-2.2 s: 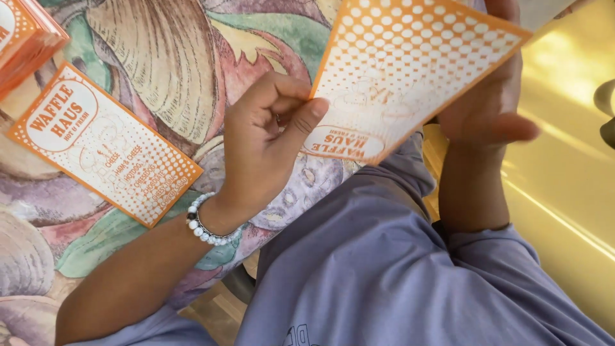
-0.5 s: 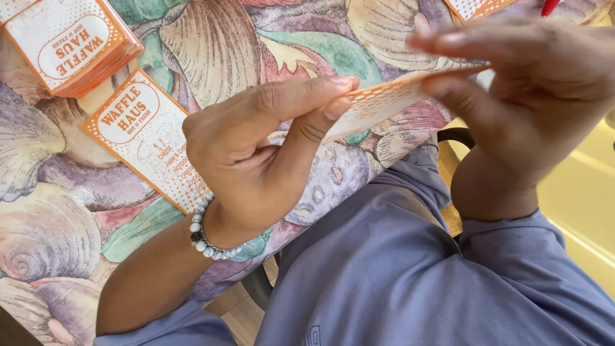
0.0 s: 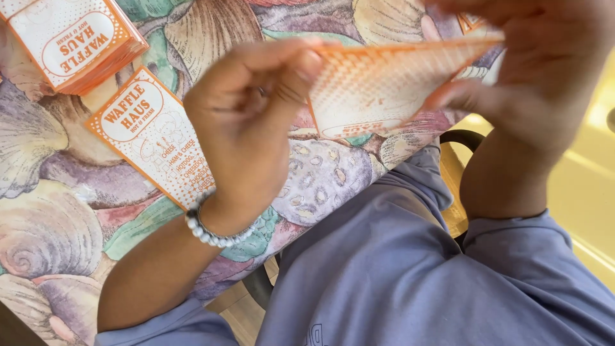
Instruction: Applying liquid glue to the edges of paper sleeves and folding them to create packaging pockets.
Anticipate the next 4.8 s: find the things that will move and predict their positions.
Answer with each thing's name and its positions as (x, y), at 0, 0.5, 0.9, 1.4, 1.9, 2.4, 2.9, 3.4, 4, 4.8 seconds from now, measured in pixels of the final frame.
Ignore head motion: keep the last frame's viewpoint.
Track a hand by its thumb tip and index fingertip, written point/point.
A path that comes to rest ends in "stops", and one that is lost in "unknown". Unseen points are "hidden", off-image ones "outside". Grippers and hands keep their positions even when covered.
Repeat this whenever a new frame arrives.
orange and white Waffle Haus paper sleeve: (389, 88) (377, 117) (382, 77) (398, 76) (403, 73) (398, 78) (373, 90) (365, 90) (371, 81) (378, 75)
left hand: (314, 67)/(312, 60) (368, 85)/(357, 46) (316, 45)/(304, 40) (322, 52)/(315, 47) (321, 54)/(320, 45) (320, 55)/(319, 52) (356, 153)/(339, 98) (355, 153)/(339, 100) (353, 147)/(338, 101) (350, 166)/(343, 97)

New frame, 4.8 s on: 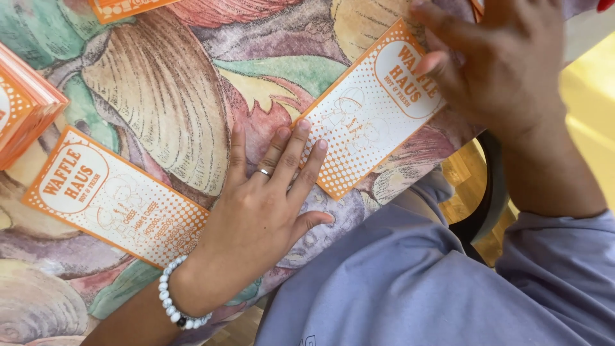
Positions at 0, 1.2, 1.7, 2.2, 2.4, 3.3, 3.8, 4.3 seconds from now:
orange and white Waffle Haus paper sleeve: (367, 109) (414, 96) hidden hidden hidden hidden hidden hidden
orange and white Waffle Haus paper sleeve: (120, 200) (120, 200) (105, 198) (154, 161) (248, 145) (368, 76) (339, 78) (336, 82)
white glue bottle with red label and nozzle: (606, 4) (606, 4) (606, 4) (606, 4) (606, 4) (606, 4) (606, 4) (601, 65)
left hand: (337, 220)/(324, 140) (382, 289)/(370, 247) (228, 221)/(211, 201) (269, 272)/(260, 275) (358, 254)/(366, 260) (342, 138)/(367, 90) (338, 144)/(339, 105) (343, 149)/(376, 84)
right hand: (416, 67)/(411, 11) (444, 129)/(518, 64) unknown

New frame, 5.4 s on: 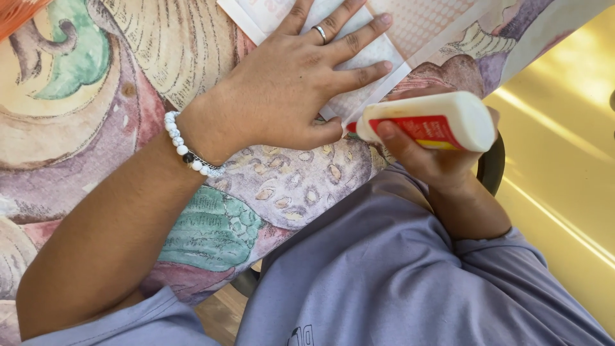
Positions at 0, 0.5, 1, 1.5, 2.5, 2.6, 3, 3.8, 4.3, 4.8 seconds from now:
orange and white Waffle Haus paper sleeve: (360, 24) (359, 30) (359, 32) (363, 34) (363, 34) (362, 35) (364, 34) (320, 42) (324, 23) (343, 17)
white glue bottle with red label and nozzle: (428, 122) (428, 129) (442, 120) (488, 84) (487, 80) (465, 105) (497, 78) (567, 69) (584, 63) (594, 52)
left hand: (348, 130)/(389, 65) (349, 128)/(389, 63) (354, 128)/(388, 64) (351, 126)/(391, 62) (352, 126)/(389, 62) (351, 126)/(389, 62) (349, 125)/(392, 62) (299, 88)/(318, 33) (376, 95)/(370, 22) (372, 35)/outside
right hand: (382, 122)/(411, 99) (389, 124)/(437, 96) (404, 108)/(431, 90) (458, 67)/(510, 52) (459, 69)/(508, 57) (440, 85)/(475, 74) (473, 63)/(533, 58) (579, 54)/(563, 49) (577, 49)/(592, 36) (585, 37)/(584, 34)

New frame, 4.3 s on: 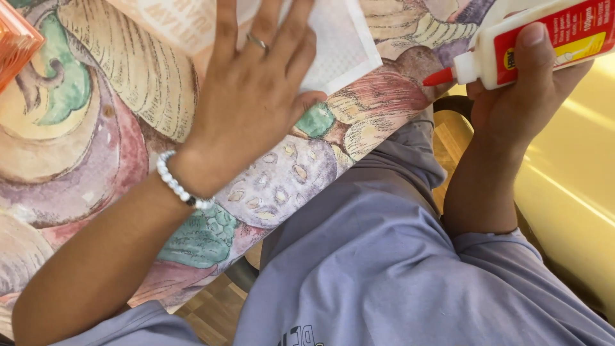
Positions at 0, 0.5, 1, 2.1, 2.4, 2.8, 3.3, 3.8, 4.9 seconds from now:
orange and white Waffle Haus paper sleeve: (264, 34) (269, 28) (266, 36) (254, 56) (257, 63) (264, 69) (268, 72) (270, 73) (268, 67)
white glue bottle with red label and nozzle: (548, 42) (550, 30) (505, 30) (414, 116) (380, 126) (369, 142) (384, 121) (435, 86) (454, 37)
left hand: (327, 95)/(309, 27) (296, 41)/outside (283, 94)/(302, 46) (290, 107)/(296, 54) (292, 124)/(292, 55) (289, 130)/(289, 57) stops
right hand: (532, 29)/(554, 12) (531, 15)/(541, 11) (470, 20)/(534, 12) (370, 112)/(400, 92) (345, 129)/(371, 97) (338, 138)/(356, 112) (352, 115)/(381, 94) (400, 76)/(462, 53) (428, 21)/(473, 19)

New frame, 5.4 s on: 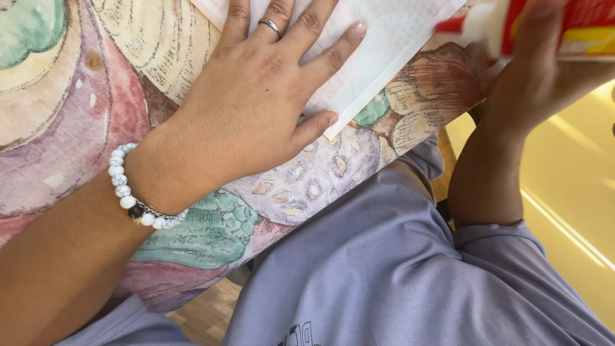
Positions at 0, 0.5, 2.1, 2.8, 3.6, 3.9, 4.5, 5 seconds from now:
orange and white Waffle Haus paper sleeve: (327, 34) (324, 31) (328, 13) (381, 70) (387, 53) outside (385, 52) (380, 71)
white glue bottle with red label and nozzle: (562, 24) (571, 21) hidden outside stops
left hand: (336, 114)/(360, 25) (334, 116)/(360, 25) (284, 85)/(296, 63) (314, 108)/(280, 118) (310, 72)/(303, 66) (318, 50)/(300, 33) (322, 4)/outside (294, 1)/outside
right hand: outside/(562, 13) outside/(585, 4) unknown

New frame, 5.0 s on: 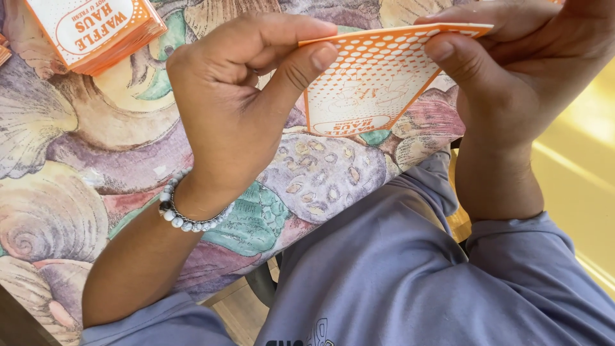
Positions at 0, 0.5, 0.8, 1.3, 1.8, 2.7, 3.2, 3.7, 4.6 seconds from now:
orange and white Waffle Haus paper sleeve: (375, 82) (379, 85) (377, 99) (391, 72) (389, 91) (406, 69) (401, 78) (381, 87) (383, 74)
left hand: (332, 43)/(325, 32) (330, 50)/(327, 44) (342, 62)/(342, 56) (318, 48)/(308, 39) (350, 55)/(342, 50) (325, 46)/(316, 42) (325, 48)/(319, 43) (362, 164)/(345, 100) (356, 152)/(344, 97)
right hand: (431, 26)/outside (462, 35)/outside (425, 81)/(462, 1) (445, 93)/(467, 22) (437, 107)/outside (504, 37)/outside (478, 11)/outside (370, 83)/(366, 59) (414, 41)/(415, 23)

